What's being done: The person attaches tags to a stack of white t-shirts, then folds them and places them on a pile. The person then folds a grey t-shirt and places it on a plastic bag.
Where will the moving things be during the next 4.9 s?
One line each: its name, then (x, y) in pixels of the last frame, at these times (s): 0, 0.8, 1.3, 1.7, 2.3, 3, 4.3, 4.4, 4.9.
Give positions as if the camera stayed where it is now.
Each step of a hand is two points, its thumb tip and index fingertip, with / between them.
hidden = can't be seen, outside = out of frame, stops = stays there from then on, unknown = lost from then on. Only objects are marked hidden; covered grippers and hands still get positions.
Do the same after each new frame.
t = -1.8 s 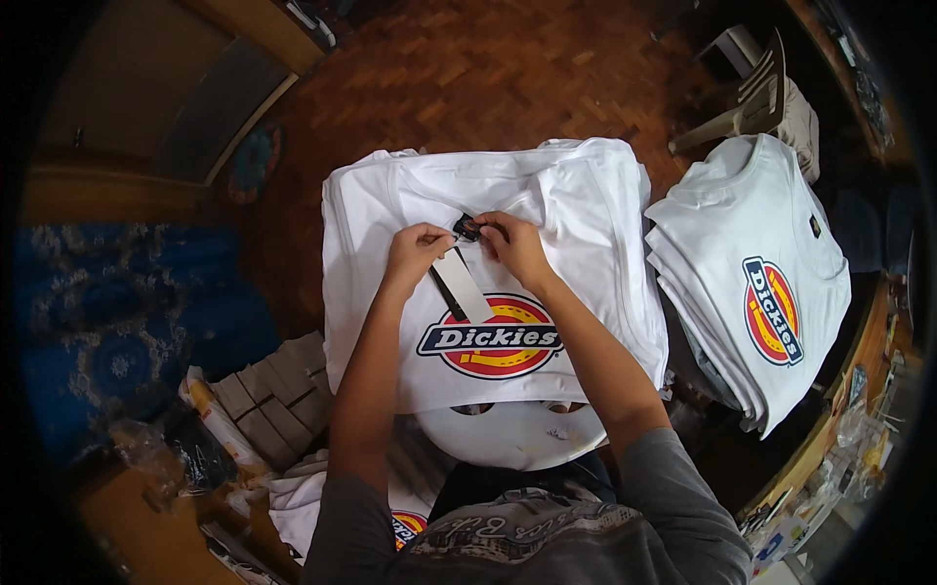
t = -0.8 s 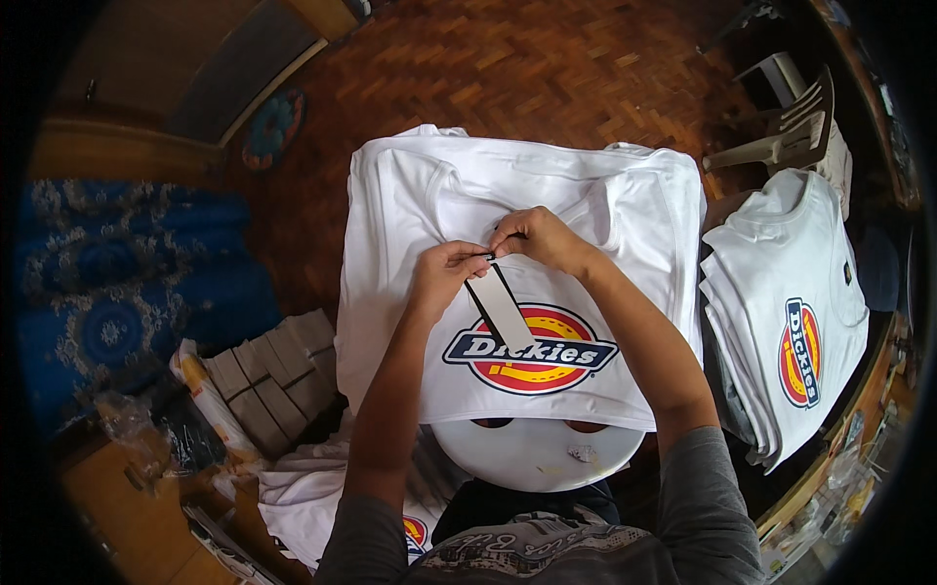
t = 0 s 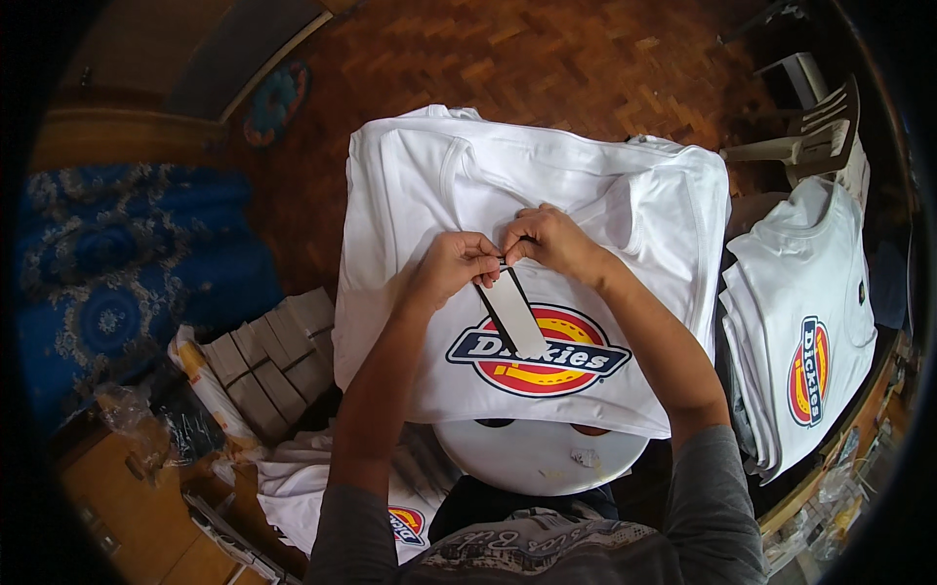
black and white hang tag: (511, 312) (535, 293) (577, 305) (582, 275) (580, 302) (568, 293) hidden hidden hidden
white Dickies shirt: (533, 297) (533, 297) (519, 288) (515, 288) (526, 282) (537, 287) (572, 330) stops
left hand: (497, 263)/(499, 264) (527, 270)/(532, 267) (435, 264)/(404, 228) (438, 262)/(408, 226) (407, 249)/(378, 219) (334, 168)/(320, 161) (533, 325)/(540, 291) (542, 337)/(549, 307) (555, 424)/(560, 404)
right hand: (509, 256)/(511, 251) (544, 271)/(543, 257) (540, 263)/(540, 262) (522, 271)/(524, 272) (555, 261)/(550, 247) (741, 178)/(757, 165) (730, 564)/(737, 560) (724, 575)/(727, 572) (742, 551)/(741, 549)

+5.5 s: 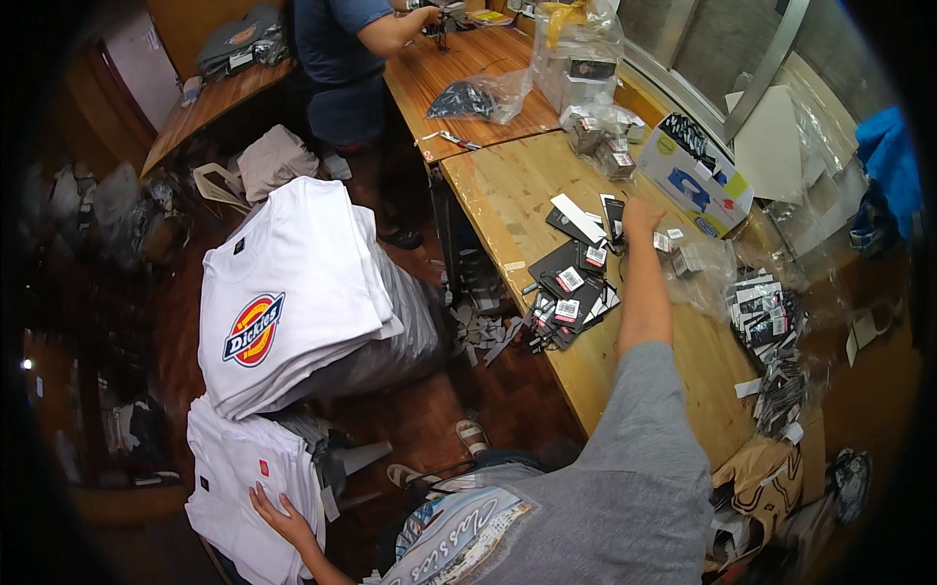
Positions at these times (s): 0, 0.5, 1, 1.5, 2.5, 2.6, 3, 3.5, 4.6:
black and white hang tag: (578, 219) (583, 210) (464, 258) (287, 500) (271, 495) (271, 495) (265, 499) (268, 496) (259, 498)
left hand: (278, 498)/(258, 485) (289, 491)/(267, 476) (446, 339)/(383, 249) (281, 473)/(275, 466) (215, 486)/(211, 486) (215, 486)/(211, 486) (214, 489)/(210, 488) (221, 489)/(217, 488) (233, 498)/(234, 498)
right hand: (631, 211)/(633, 211) (636, 176)/(637, 175) (446, 165)/(435, 160) (186, 369)/(185, 364) (211, 470)/(211, 469) (212, 472)/(212, 471) (217, 487)/(220, 488) (218, 482)/(218, 481) (235, 483)/(238, 484)

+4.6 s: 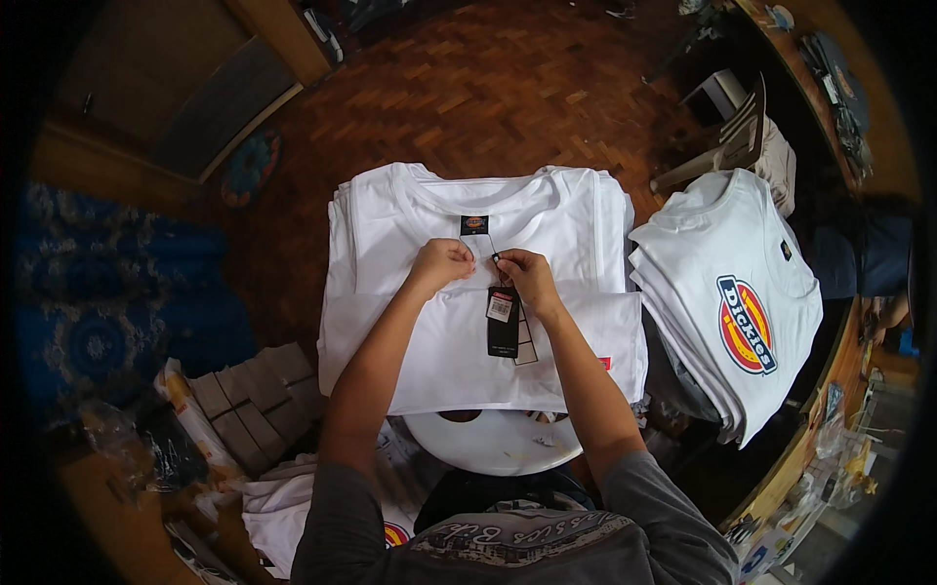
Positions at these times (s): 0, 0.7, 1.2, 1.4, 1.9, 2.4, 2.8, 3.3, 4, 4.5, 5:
white Dickies shirt: (477, 256) (477, 256) (477, 256) (477, 256) (494, 271) (485, 257) (488, 346) (526, 362) (539, 354) stops
black and white hang tag: hidden hidden hidden hidden hidden hidden hidden hidden (767, 546) (757, 539) (776, 568)
left hand: (473, 266)/(471, 265) (483, 257)/(482, 256) (485, 262)/(481, 268) (476, 270)/(466, 273) (337, 196)/(342, 179) (343, 200)/(335, 178) (320, 373)/(338, 365) (317, 310)/(324, 290) (450, 338)/(461, 318) (561, 397)/(584, 379) (625, 420)/(648, 405)
right hand: (501, 263)/(496, 263) (498, 265)/(494, 262) (494, 270)/(491, 265) (488, 273)/(484, 270) (617, 184)/(615, 182) (613, 182)/(616, 178) (643, 364)/(636, 364) (629, 383)/(619, 377) (750, 502)/(755, 494) (729, 537)/(729, 540) (784, 564)/(787, 559)

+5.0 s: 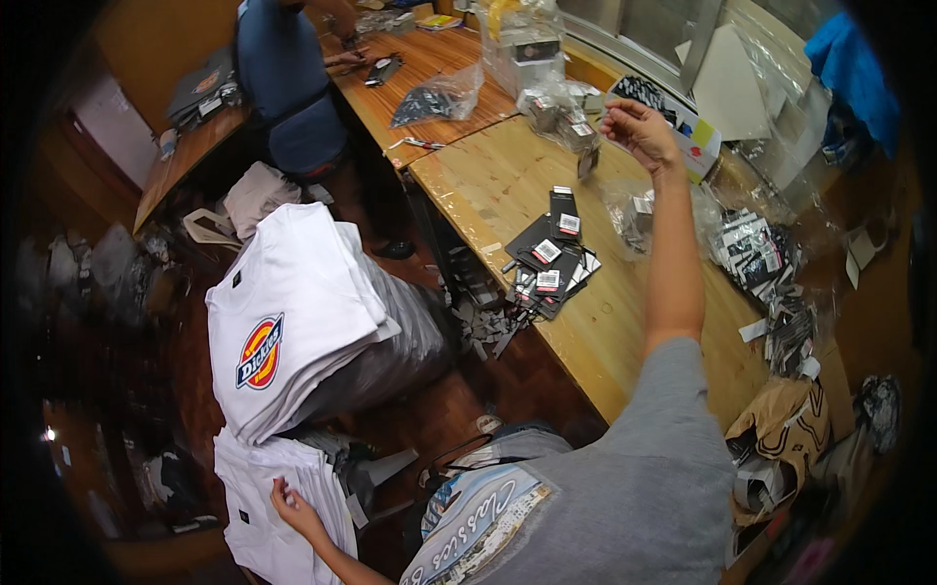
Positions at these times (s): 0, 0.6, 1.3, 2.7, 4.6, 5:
black and white hang tag: (589, 158) (247, 486) (297, 520) stops
left hand: (293, 493)/(279, 479) (312, 445)/(308, 428) (252, 517)/(247, 514) (254, 517)/(252, 517) stops
right hand: (615, 114)/(607, 109) (213, 469)/(213, 463) (242, 497)/(245, 498) (257, 518)/(259, 519) (258, 510)/(259, 512) (257, 510)/(258, 510)

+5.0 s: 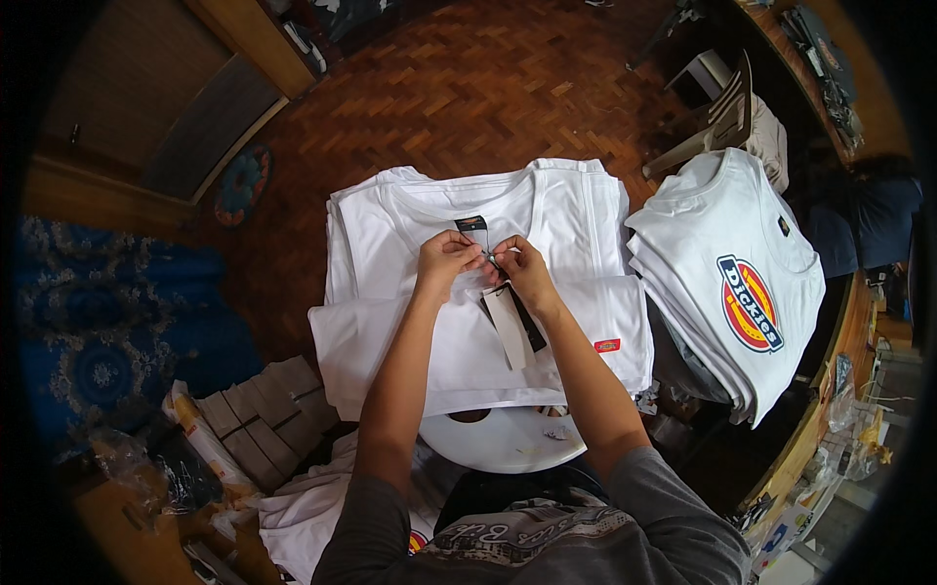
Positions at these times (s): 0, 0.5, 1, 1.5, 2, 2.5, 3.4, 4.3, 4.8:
white Dickies shirt: (476, 260) (476, 260) (476, 260) (472, 263) (483, 327) (495, 326) (542, 329) (424, 351) outside
left hand: (479, 246)/(473, 245) (480, 258)/(473, 255) (472, 262)/(464, 268) (330, 222)/(322, 213) (310, 373)/(311, 367) (591, 384)/(613, 329) (520, 291)/(526, 257) (322, 474)/(310, 468) outside
right hand: (497, 254)/(496, 255) (494, 258)/(493, 255) (500, 251)/(496, 249) (613, 183)/(615, 174) (651, 347)/(644, 342) (624, 285)/(620, 272) (604, 382)/(605, 345) unknown

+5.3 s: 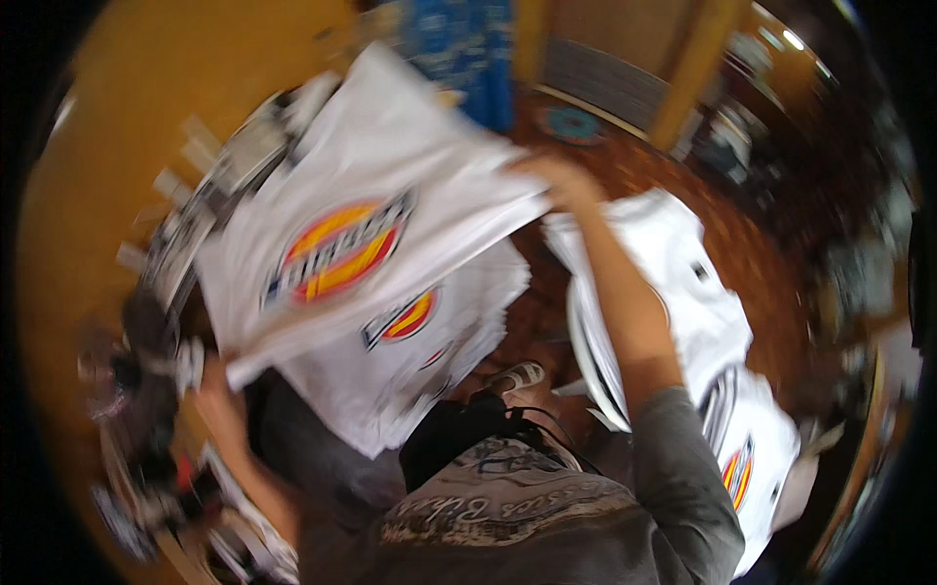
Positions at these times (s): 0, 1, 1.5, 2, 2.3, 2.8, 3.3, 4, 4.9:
white Dickies shirt: (359, 227) (534, 229) stops
white Dickies shirt: (674, 292) (680, 286) (741, 262) (836, 458) (778, 486) (731, 486) (731, 486) (731, 486) hidden
white Dickies shirt: hidden hidden (635, 313) (635, 313) (635, 313) (627, 307) (641, 300) (840, 465) (739, 478)
left hand: (227, 379)/(228, 358) (551, 244)/(545, 236) (578, 125)/(578, 116) (871, 297)/(875, 300) (788, 381)/(792, 384) (563, 238)/(561, 218) (568, 207)/(564, 211) (872, 285)/(871, 295) (548, 230)/(543, 216)
right hand: (519, 191)/(504, 174) (653, 415)/(664, 420) (719, 460)/(725, 462) unknown

